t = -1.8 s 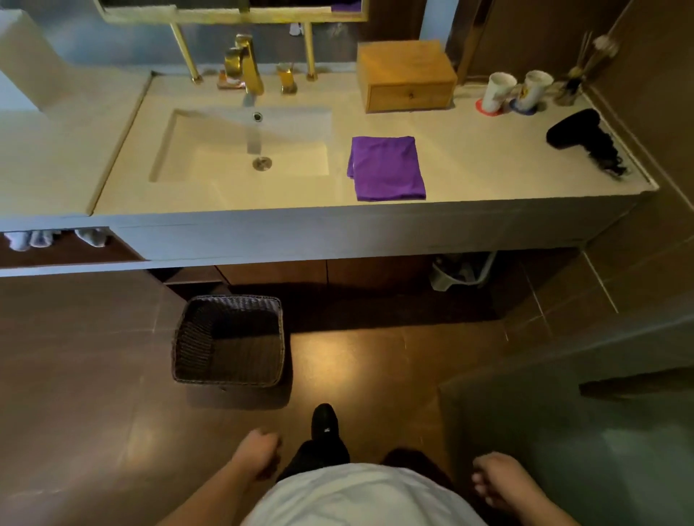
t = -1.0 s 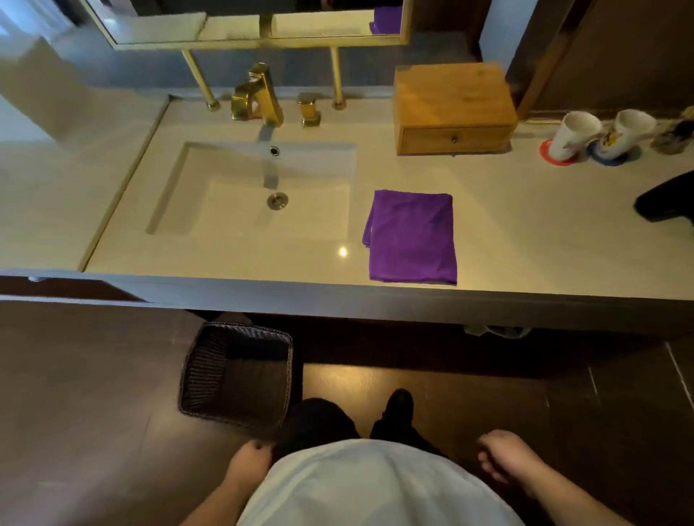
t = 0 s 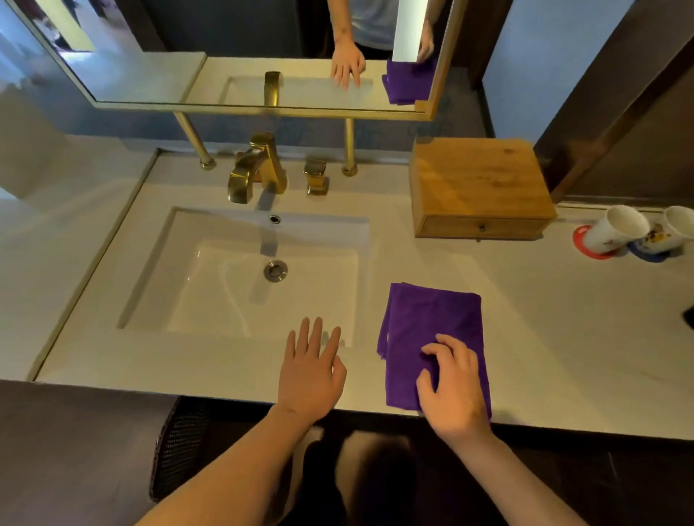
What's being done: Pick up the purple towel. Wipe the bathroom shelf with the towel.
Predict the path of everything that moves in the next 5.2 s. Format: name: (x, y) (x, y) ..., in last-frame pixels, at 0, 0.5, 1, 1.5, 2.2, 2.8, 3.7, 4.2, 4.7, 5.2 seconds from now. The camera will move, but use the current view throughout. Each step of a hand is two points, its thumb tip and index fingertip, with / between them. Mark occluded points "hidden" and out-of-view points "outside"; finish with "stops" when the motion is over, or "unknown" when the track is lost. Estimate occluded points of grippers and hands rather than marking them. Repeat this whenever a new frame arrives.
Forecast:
purple towel: (435, 347) (433, 347) (431, 344) (431, 349) (446, 381) (468, 494) outside outside hidden hidden
left hand: (337, 360)/(333, 332) (340, 352)/(334, 335) (340, 351)/(334, 341) (339, 353)/(332, 344) (334, 359)/(332, 343) (348, 434)/(359, 401) outside outside outside outside
right hand: (422, 371)/(423, 350) (408, 343)/(419, 309) (393, 350)/(403, 306) (398, 348)/(402, 316) (422, 377)/(425, 351) (486, 506)/(516, 485) outside unknown

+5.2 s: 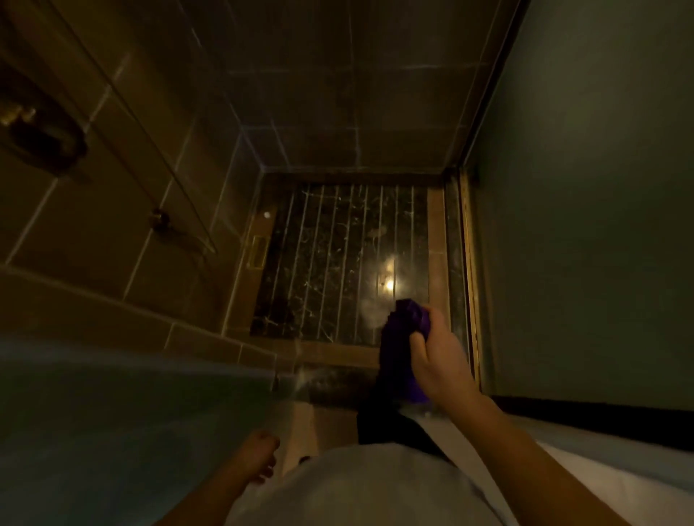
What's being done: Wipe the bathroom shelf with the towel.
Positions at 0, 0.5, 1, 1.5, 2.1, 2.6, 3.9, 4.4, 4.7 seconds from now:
purple towel: (404, 351) (476, 262) (453, 210) (415, 109) (420, 51) outside outside outside outside
left hand: (271, 446)/(273, 456) (402, 315)/(398, 321) (349, 250)/(352, 251) (291, 194)/(292, 198) (334, 144)/(335, 156) (374, 71)/(376, 76) outside outside outside
right hand: (411, 333)/(410, 313) (490, 249)/(488, 226) (467, 187)/(461, 186) (431, 91)/(428, 90) (431, 34)/(425, 37) outside outside outside outside

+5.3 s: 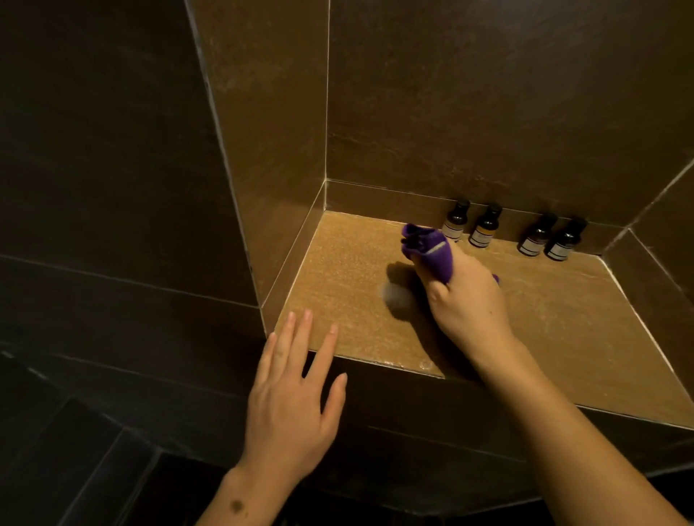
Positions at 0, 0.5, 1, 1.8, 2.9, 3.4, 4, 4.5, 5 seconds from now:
purple towel: (442, 265) (420, 310) (427, 305) (471, 306) (394, 427) (461, 378) (534, 352) (378, 440) (459, 389)
left hand: (340, 372)/(331, 323) (338, 373)/(330, 322) (339, 368)/(332, 317) (336, 367)/(330, 321) (334, 376)/(330, 328) (332, 376)/(333, 330) (332, 377)/(334, 331) (328, 374)/(332, 332) (311, 388)/(333, 329)
right hand: (426, 272)/(418, 255) (414, 345)/(385, 292) (387, 310)/(390, 265) (438, 301)/(435, 269) (423, 422)/(403, 409) (487, 354)/(459, 334) (591, 324)/(568, 322) (411, 426)/(383, 409) (491, 375)/(447, 343)

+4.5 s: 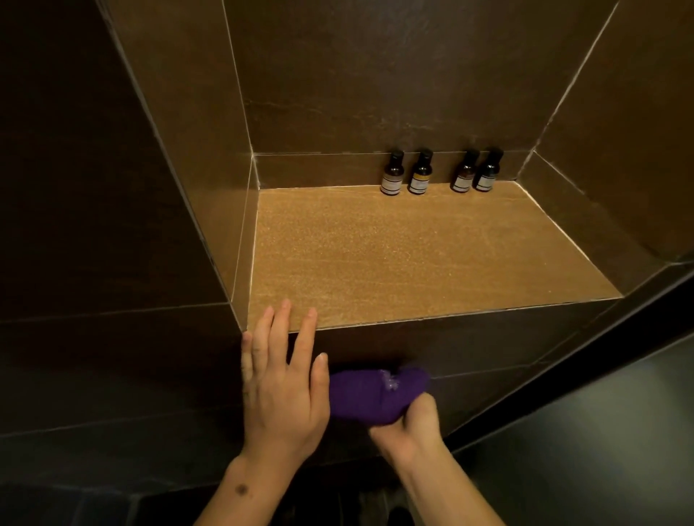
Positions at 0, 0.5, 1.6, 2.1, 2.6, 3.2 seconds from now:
purple towel: (376, 395) (443, 322) (336, 247) (316, 257) (379, 273) (388, 271)
left hand: (318, 349)/(308, 307) (303, 369)/(308, 305) (305, 362)/(290, 313) (310, 360)/(291, 312) (314, 361)/(301, 316) (317, 365)/(303, 316)
right hand: (402, 372)/(373, 366) (466, 301)/(422, 285) (315, 238)/(315, 215) (276, 257)/(266, 232) (341, 271)/(330, 239) (336, 274)/(347, 241)

